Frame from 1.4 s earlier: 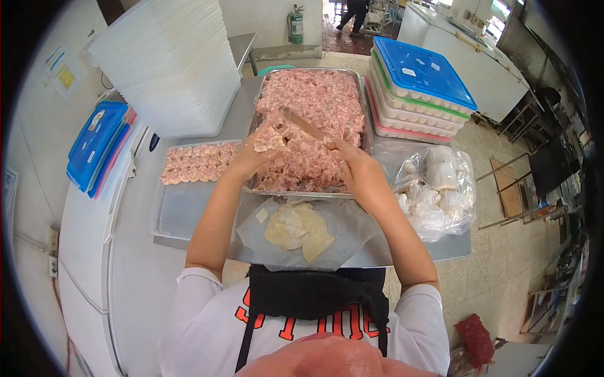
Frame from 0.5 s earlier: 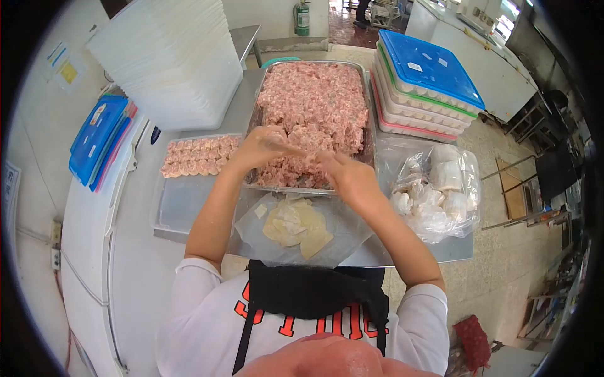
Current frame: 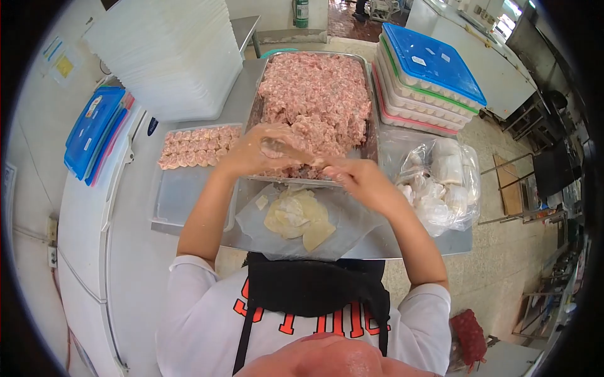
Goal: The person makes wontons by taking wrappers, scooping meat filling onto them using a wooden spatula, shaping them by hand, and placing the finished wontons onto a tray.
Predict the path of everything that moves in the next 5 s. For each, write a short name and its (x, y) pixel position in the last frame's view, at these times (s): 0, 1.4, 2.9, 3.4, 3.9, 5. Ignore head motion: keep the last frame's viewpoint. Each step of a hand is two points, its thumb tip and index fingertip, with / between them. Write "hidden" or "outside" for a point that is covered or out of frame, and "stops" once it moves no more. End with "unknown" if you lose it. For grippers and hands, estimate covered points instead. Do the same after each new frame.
wooden spatula: (300, 156) (317, 122) (281, 140) (271, 174) (273, 173) (324, 147)
meat-filled wonton: (273, 147) (226, 158) (219, 154) stops
left hand: (286, 163)/(286, 132) (233, 179)/(224, 148) (212, 172)/(207, 143) (212, 169)/(206, 148) (203, 159)/(196, 149) (297, 215)/(301, 198)
right hand: (336, 173)/(329, 162) (344, 147)/(339, 136) (293, 141)/(306, 138) (280, 173)/(296, 171) (290, 170)/(302, 172) (332, 150)/(330, 152)

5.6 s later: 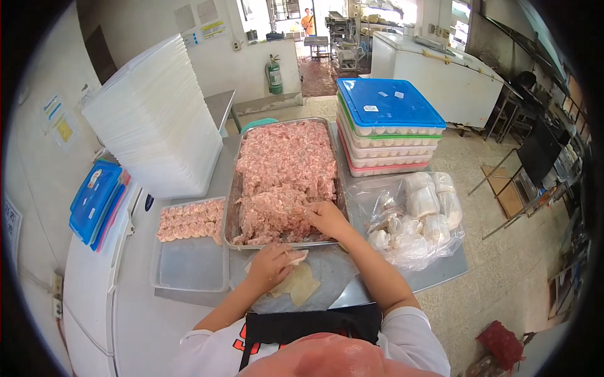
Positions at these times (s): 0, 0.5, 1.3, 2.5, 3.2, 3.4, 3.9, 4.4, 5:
wonton wrapper / wonton: (294, 258) (288, 266) (282, 254) (250, 216) (252, 219) (251, 219) (251, 220) (244, 216) (252, 220)
left hand: (294, 267)/(302, 254) (291, 269)/(296, 261) (278, 247)/(281, 243) (244, 208)/(247, 204) (246, 210)/(249, 207) (247, 211)/(249, 208) (246, 212)/(248, 208) (241, 208)/(244, 204) (244, 211)/(247, 207)

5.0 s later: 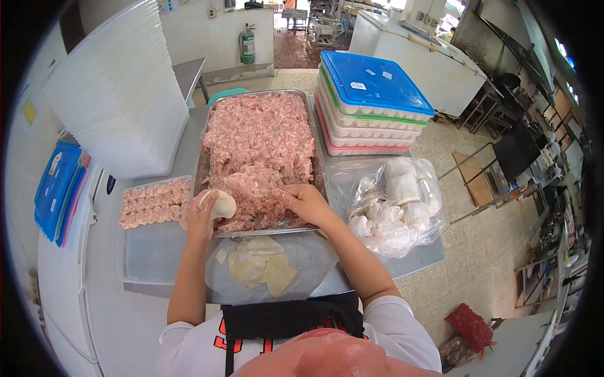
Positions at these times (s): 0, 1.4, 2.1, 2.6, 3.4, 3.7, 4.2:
wooden spatula: (270, 191) (277, 180) (277, 179) (276, 181) (275, 183) stops
wonton wrapper / wonton: (222, 205) (233, 120) (257, 56) (245, 62) (266, 72) (257, 72) (258, 75)
left hand: (214, 194)/(216, 189) (233, 104)/(234, 101) (269, 44)/(261, 44) (259, 47)/(250, 50) (274, 61)/(260, 69) (265, 66)/(250, 69) (264, 67)/(257, 67)

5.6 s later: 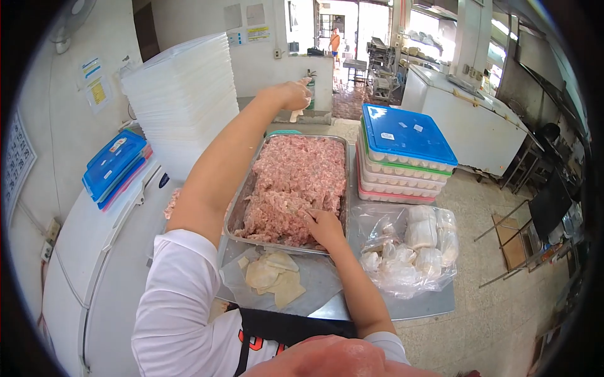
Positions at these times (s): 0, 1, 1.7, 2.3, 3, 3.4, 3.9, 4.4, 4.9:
wooden spatula: (300, 210) (297, 208) (297, 209) (298, 209) (308, 199) (285, 191) (275, 206) (290, 212) (290, 216)
wonton wrapper / wonton: (298, 111) (284, 111) (293, 118) (285, 89) (235, 184) (263, 196) (247, 197) (252, 203) (270, 212)
left hand: (305, 101)/(302, 101) (291, 103)/(288, 103) (297, 114)/(297, 114) (287, 83)/(285, 84) (227, 171)/(235, 168) (237, 177)/(261, 171) (222, 178)/(249, 177) (259, 213)/(256, 176) (278, 225)/(279, 208)
right hand: (302, 214)/(305, 210) (303, 213)/(307, 212) (304, 214)/(307, 212) (305, 214)/(308, 213) (313, 204)/(311, 207) (292, 204)/(293, 205) (301, 220)/(298, 208) (300, 225)/(299, 225) (320, 230)/(320, 221)

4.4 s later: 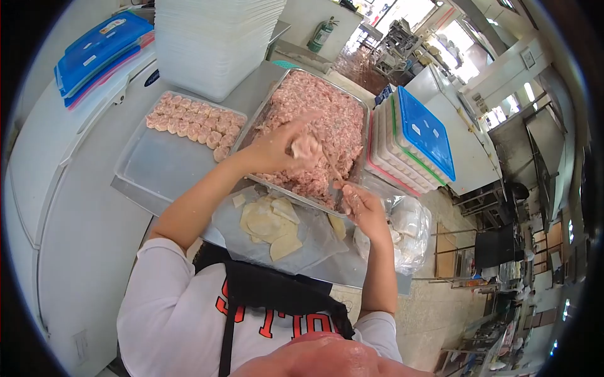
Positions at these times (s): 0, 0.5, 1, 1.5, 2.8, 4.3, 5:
wooden spatula: (333, 170) (325, 171) (326, 171) (319, 167) (334, 165) (327, 155) (299, 174)
wonton wrapper / wonton: (304, 148) (299, 157) (300, 155) (290, 150) (285, 151) (206, 151) (209, 149)
left hand: (310, 163)/(319, 119) (307, 176)/(308, 156) (303, 179)/(302, 143) (299, 169)/(300, 144) (293, 171)/(300, 145) (207, 159)/(207, 125) (207, 160)/(210, 131)
right hand: (345, 188)/(335, 185) (353, 197)/(354, 188) (348, 201)/(344, 189) (338, 187)/(339, 179) (354, 187)/(354, 181) (334, 182)/(334, 174) (314, 177)/(317, 176)

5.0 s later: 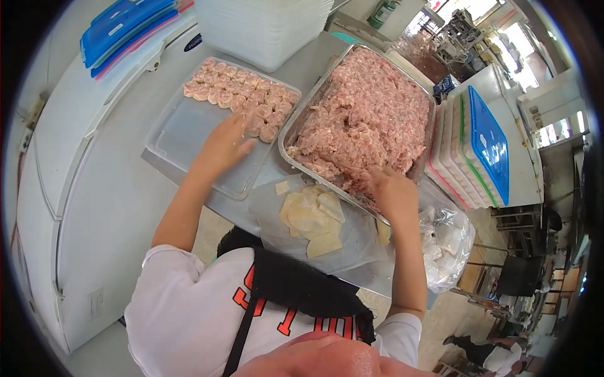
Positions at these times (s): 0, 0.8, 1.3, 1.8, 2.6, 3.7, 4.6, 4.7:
wooden spatula: (354, 172) (347, 184) (356, 184) (347, 185) (383, 159) (361, 151) (378, 173) (382, 156)
wonton wrapper / wonton: hidden (320, 205) (228, 141) (222, 120) (362, 135) (343, 136) (353, 155) (348, 138)
left hand: (250, 140)/(255, 109) (314, 212)/(317, 202) (231, 136)/(230, 131) (230, 110)/(230, 108) (342, 93)/(373, 95) (329, 89)/(358, 104) (358, 179)/(361, 161) (356, 159)/(351, 139)
right hand: (370, 179)/(373, 177) (362, 189)/(365, 190) (371, 187)/(368, 182) (360, 193)/(365, 194) (394, 186)/(395, 172) (386, 189)/(386, 173) (392, 193)/(392, 181) (407, 190)/(411, 177)

